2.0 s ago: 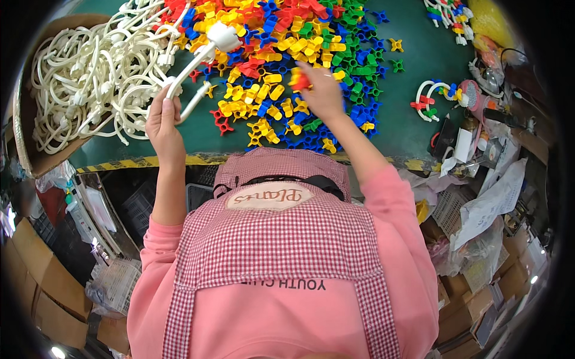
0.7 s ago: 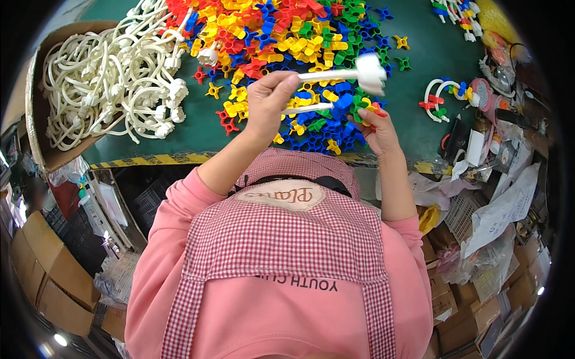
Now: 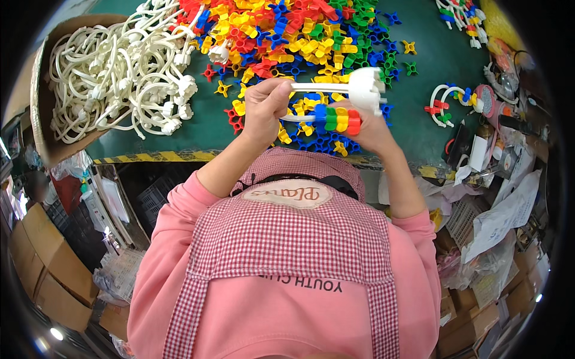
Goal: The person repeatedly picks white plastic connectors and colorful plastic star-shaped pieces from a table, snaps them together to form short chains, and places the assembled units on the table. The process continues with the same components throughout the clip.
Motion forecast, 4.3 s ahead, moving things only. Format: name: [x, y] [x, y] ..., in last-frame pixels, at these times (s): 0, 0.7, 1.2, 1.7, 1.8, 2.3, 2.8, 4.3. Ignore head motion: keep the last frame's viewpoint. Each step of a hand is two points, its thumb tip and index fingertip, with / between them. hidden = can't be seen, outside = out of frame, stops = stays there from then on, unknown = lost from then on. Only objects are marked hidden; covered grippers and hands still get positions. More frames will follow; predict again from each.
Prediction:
white curved connector: [314, 88] [298, 59] [459, 99] [461, 91] stops
white curved connector: hidden hidden hidden [148, 87] [168, 96] [268, 106] [279, 97] [292, 103]
stack of colorful star pieces: [338, 119] [316, 116] [460, 110] [462, 103] stops
stack of colorful star pieces: hidden hidden hidden [317, 98] [316, 103] [394, 108] [399, 121] [348, 105]
left hand: [288, 85]/[295, 84] [279, 64]/[302, 68] [155, 96]/[146, 86] [143, 94]/[143, 93] [173, 102]/[165, 100] [260, 100]/[248, 80] [265, 74]/[264, 74] [301, 113]/[301, 105]
right hand: [333, 128]/[330, 105] [348, 101]/[345, 97] [464, 128]/[460, 125] [322, 106]/[320, 93] [323, 107]/[323, 95] [388, 110]/[398, 97] [395, 124]/[404, 117] [337, 117]/[341, 104]

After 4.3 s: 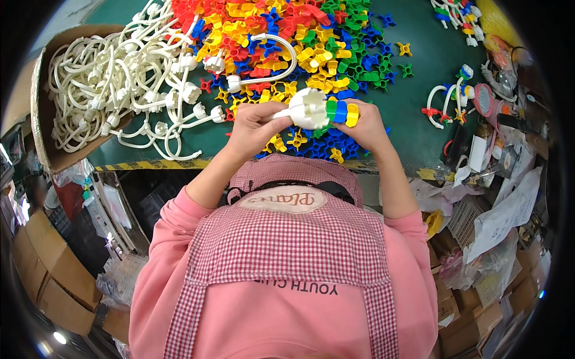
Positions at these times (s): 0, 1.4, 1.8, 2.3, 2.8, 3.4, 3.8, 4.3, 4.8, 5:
white curved connector: [283, 114] [231, 75] [240, 88] [381, 60] [448, 97] stops
white curved connector: [291, 65] [291, 65] [291, 65] [291, 65] [290, 71] [284, 103] [282, 105] [256, 124] [247, 113] [228, 129]
stack of colorful star pieces: [342, 112] [265, 80] [271, 98] [378, 87] [459, 84] stops
red star piece: hidden hidden [303, 79] [392, 105] [439, 87] stops
stack of colorful star pieces: hidden hidden hidden hidden hidden [406, 56] [405, 75] [346, 80] [296, 109] [269, 99]
left hand: [293, 123]/[293, 115] [245, 80]/[248, 74] [254, 92]/[257, 84] [309, 82]/[310, 67] [264, 87]/[268, 83] [244, 96]/[237, 103] [241, 83]/[241, 90] [248, 96]/[250, 88] [259, 114]/[257, 103] [241, 132]/[230, 120]
right hand: [331, 125]/[335, 111] [328, 29]/[331, 17] [305, 79]/[306, 75] [410, 96]/[406, 96] [397, 83]/[399, 69] [405, 58]/[411, 50] [404, 76]/[411, 71] [335, 89]/[342, 81] [294, 129]/[299, 92] [273, 119]/[277, 92]

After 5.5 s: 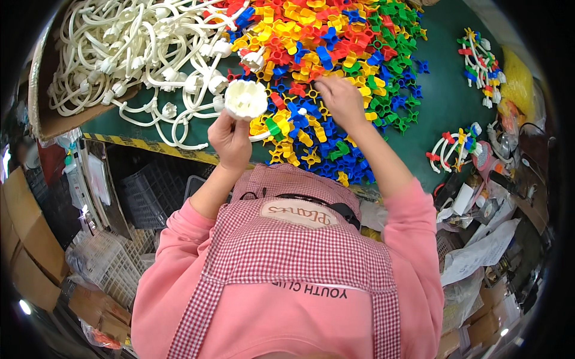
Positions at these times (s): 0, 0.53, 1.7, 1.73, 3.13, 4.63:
white curved connector: [244, 126] [273, 119] [447, 155] stops
white curved connector: hidden hidden [245, 46] [245, 48] [317, 93] [344, 139]
stack of colorful star pieces: [284, 123] [300, 141] [462, 153] [462, 153] [462, 153] hidden
stack of colorful star pieces: hidden hidden hidden hidden [399, 114] [331, 149]
left hand: [248, 110]/[246, 101] [280, 108]/[282, 99] [229, 54]/[229, 42] [230, 58]/[230, 45] [294, 99]/[297, 86] [320, 133]/[325, 131]
right hand: [313, 98]/[314, 75] [320, 134]/[318, 130] [328, 105]/[335, 86] [329, 106]/[336, 88] [399, 116]/[404, 111] [338, 160]/[337, 140]

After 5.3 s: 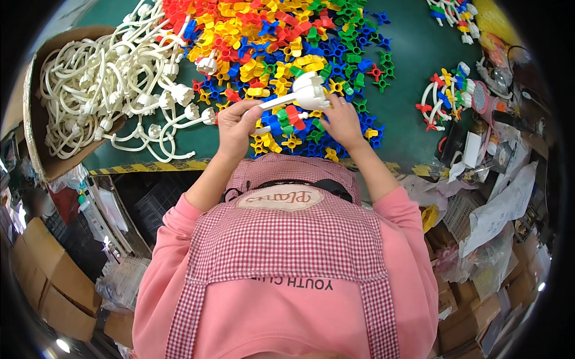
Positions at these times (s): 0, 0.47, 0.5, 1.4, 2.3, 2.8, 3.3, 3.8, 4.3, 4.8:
white curved connector: [274, 103] [271, 101] [273, 101] [429, 87] [426, 8] stops
white curved connector: hidden hidden hidden hidden [165, 129] [176, 130] [173, 123] [180, 122] [201, 120] [262, 97]
stack of colorful star pieces: [285, 121] [291, 126] [287, 125] [446, 78] hidden hidden hidden hidden hidden hidden
stack of colorful star pieces: hidden hidden hidden hidden hidden [294, 74] [277, 70] [260, 91] [257, 91] [376, 96]
left hand: [256, 108]/[262, 105] [254, 107]/[262, 105] [252, 106]/[262, 104] [260, 97]/[266, 91] [201, 122]/[193, 112] [184, 121]/[180, 120] [189, 119]/[184, 109] [193, 122]/[189, 112] [205, 120]/[201, 108] [260, 98]/[259, 87]
right hand: [323, 118]/[321, 107] [308, 122]/[311, 108] [308, 125]/[309, 112] [422, 90]/[448, 90] [366, 46]/[372, 33] [307, 87]/[298, 78] [281, 76]/[278, 65] [266, 95]/[260, 85] [269, 95]/[269, 83] [363, 102]/[370, 97]

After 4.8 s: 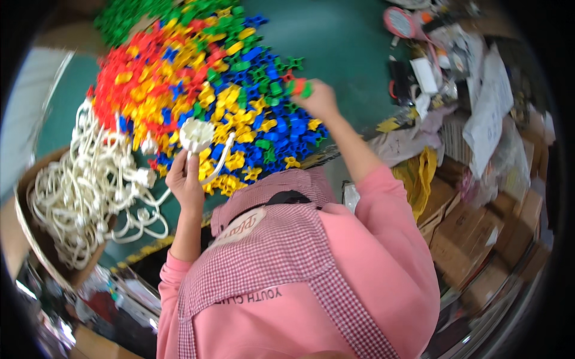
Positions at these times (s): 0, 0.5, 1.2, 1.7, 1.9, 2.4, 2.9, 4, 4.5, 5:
white curved connector: [191, 157] [211, 153] [206, 156] [200, 157] [210, 150] [200, 171] [216, 155] [336, 40] stops
white curved connector: hidden hidden hidden hidden hidden hidden hidden [178, 165] [211, 158] [229, 140]
stack of colorful star pieces: [301, 88] [309, 98] [292, 84] [293, 78] [273, 112] [223, 163] [232, 171] [349, 32] stops
stack of colorful star pieces: hidden hidden hidden hidden hidden hidden hidden [327, 65] [312, 74] [307, 90]
left hand: [195, 156]/[191, 147] [200, 142]/[206, 140] [215, 156]/[213, 151] [211, 150]/[209, 145] [224, 145]/[221, 138] [208, 164]/[208, 157] [213, 158]/[214, 150] [167, 179]/[158, 168] [201, 166]/[193, 155] [216, 153]/[211, 144]
right hand: [292, 101]/[297, 92] [296, 101]/[303, 102] [294, 85]/[287, 79] [289, 90]/[291, 83] [275, 122]/[274, 113] [263, 116]/[259, 108] [255, 146]/[251, 139] [302, 80]/[306, 66] [300, 89]/[297, 79] [298, 96]/[292, 87]

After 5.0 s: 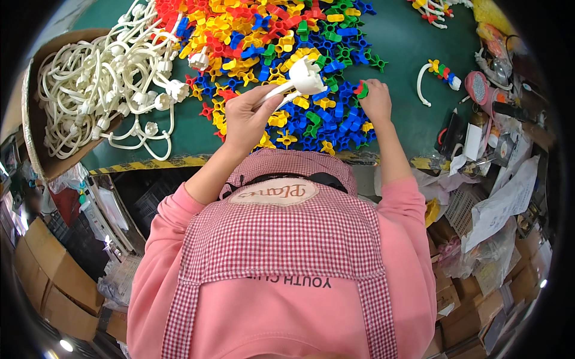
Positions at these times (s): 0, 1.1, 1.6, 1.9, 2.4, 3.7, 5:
white curved connector: [271, 94] [273, 93] [294, 101] [280, 123] [253, 96] [435, 89] [435, 89]
white curved connector: hidden hidden hidden hidden [170, 122] [175, 125] [238, 113]
stack of colorful star pieces: [361, 89] [370, 87] [317, 107] [304, 107] [276, 109] [455, 97] [455, 97]
left hand: [279, 98]/[277, 87] [281, 97]/[278, 87] [297, 108]/[298, 98] [280, 124]/[284, 114] [256, 100]/[257, 94] [178, 148]/[168, 148] [237, 92]/[237, 89]
right hand: [364, 91]/[363, 81] [373, 91]/[373, 85] [319, 115]/[320, 99] [302, 131]/[300, 117] [311, 92]/[311, 78] [430, 97]/[431, 95] [319, 121]/[316, 112]

